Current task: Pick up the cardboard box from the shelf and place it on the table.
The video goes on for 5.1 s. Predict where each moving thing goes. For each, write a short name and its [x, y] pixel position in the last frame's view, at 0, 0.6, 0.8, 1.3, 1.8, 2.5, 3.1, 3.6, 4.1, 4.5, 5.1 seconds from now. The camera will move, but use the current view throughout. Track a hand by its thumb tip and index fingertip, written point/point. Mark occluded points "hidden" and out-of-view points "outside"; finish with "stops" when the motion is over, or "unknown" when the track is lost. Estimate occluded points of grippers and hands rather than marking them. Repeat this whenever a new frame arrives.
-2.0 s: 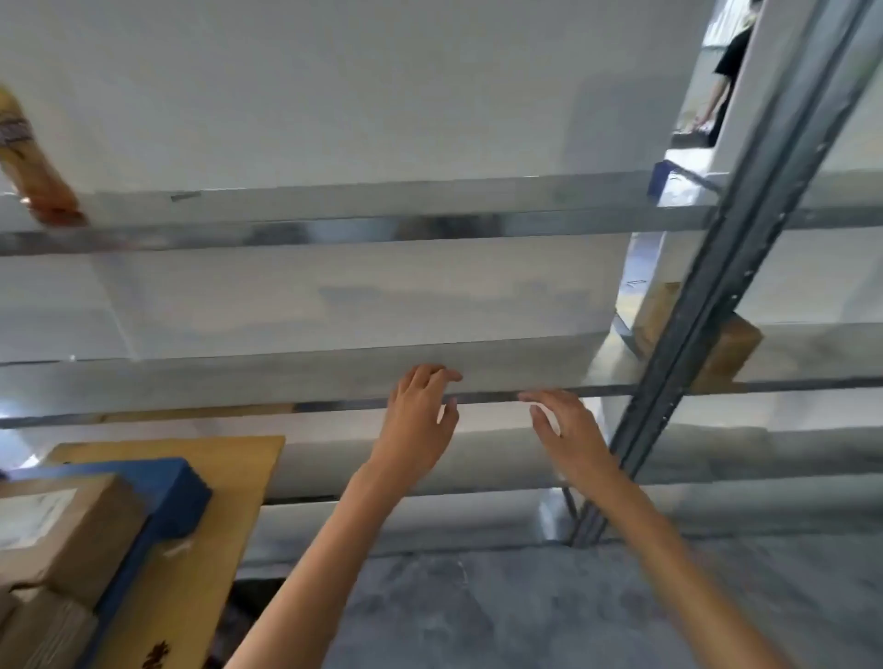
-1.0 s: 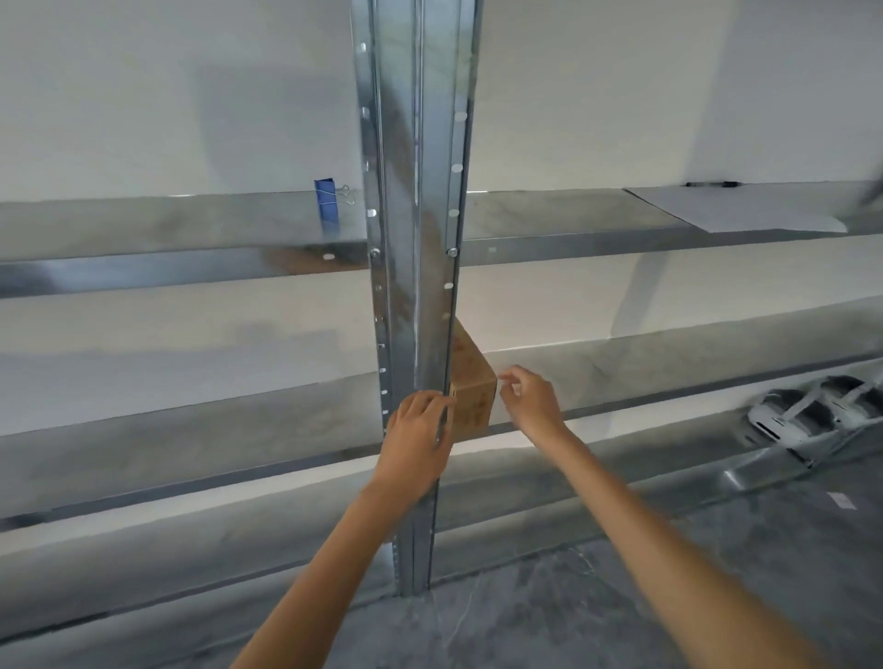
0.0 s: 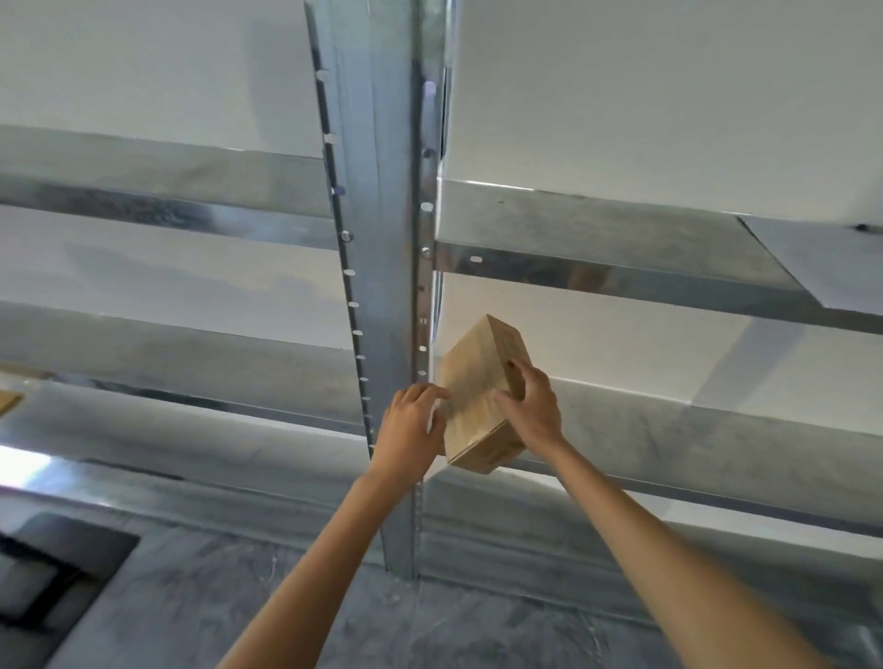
brown cardboard box with green-printed tape: [484, 393] [537, 462] [538, 471] [387, 511] outside outside outside outside outside outside outside
left hand: [438, 409]/[449, 394] [570, 501]/[539, 447] [549, 503]/[534, 455] [363, 580]/[353, 515] outside outside outside outside outside outside outside
right hand: [491, 389]/[509, 358] [621, 489]/[616, 446] [640, 493]/[630, 420] [446, 545]/[426, 473] outside outside outside outside outside outside outside

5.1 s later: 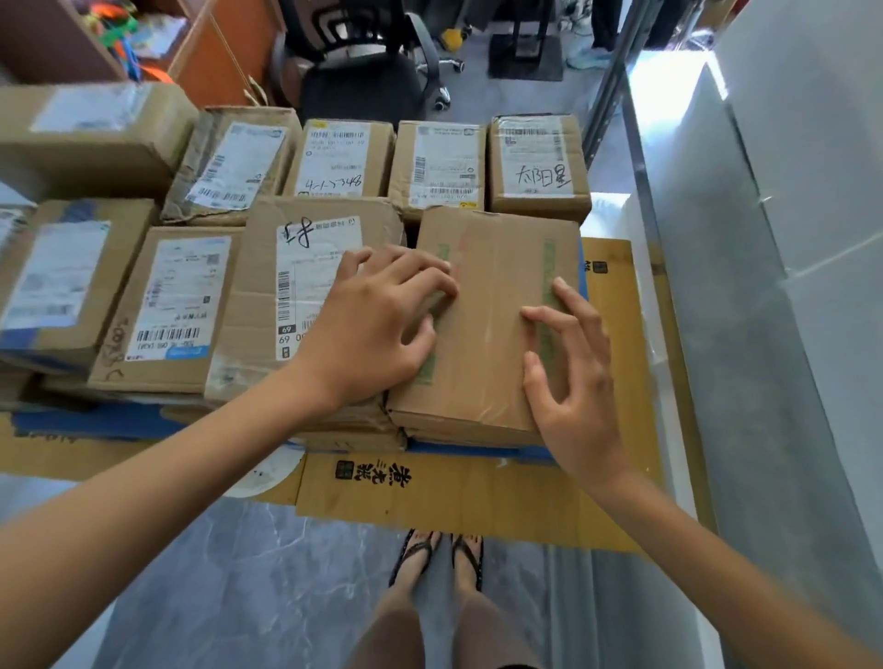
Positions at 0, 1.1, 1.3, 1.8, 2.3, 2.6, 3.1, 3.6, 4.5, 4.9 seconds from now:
brown cardboard box with green-printed tape: [490, 323] [407, 238] stops
left hand: [430, 317]/[452, 290] outside outside outside outside outside outside outside/[11, 133] outside/[60, 179] outside/[54, 174]
right hand: [528, 350]/[526, 311] [228, 342]/[205, 271] [41, 376]/outside outside [11, 297]/[24, 224] [32, 308]/[40, 226] [58, 149]/[52, 129] [116, 118]/[146, 94] [123, 141]/[144, 109] [176, 122]/[192, 109]

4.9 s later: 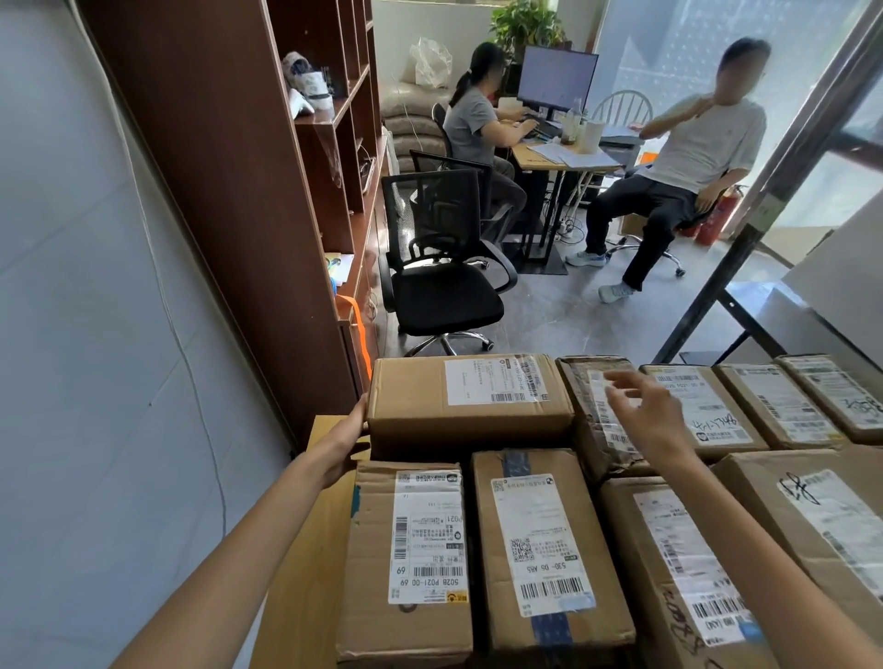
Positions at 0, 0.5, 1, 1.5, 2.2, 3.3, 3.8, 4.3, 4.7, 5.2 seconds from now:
left hand: [367, 387]/[385, 414] [366, 388]/[371, 400] [445, 345]/[461, 339] [703, 420]/[712, 413] [699, 445]/[684, 395] [796, 433]/[766, 389] [813, 422]/[784, 387] [880, 459]/[842, 445] outside/[846, 439] outside/[831, 476]
right hand: [605, 386]/[604, 373] [628, 429]/[633, 405] [684, 394]/[680, 382] outside/[869, 423] [782, 414]/[767, 397] [856, 415]/[854, 408] outside/[875, 414] outside outside outside

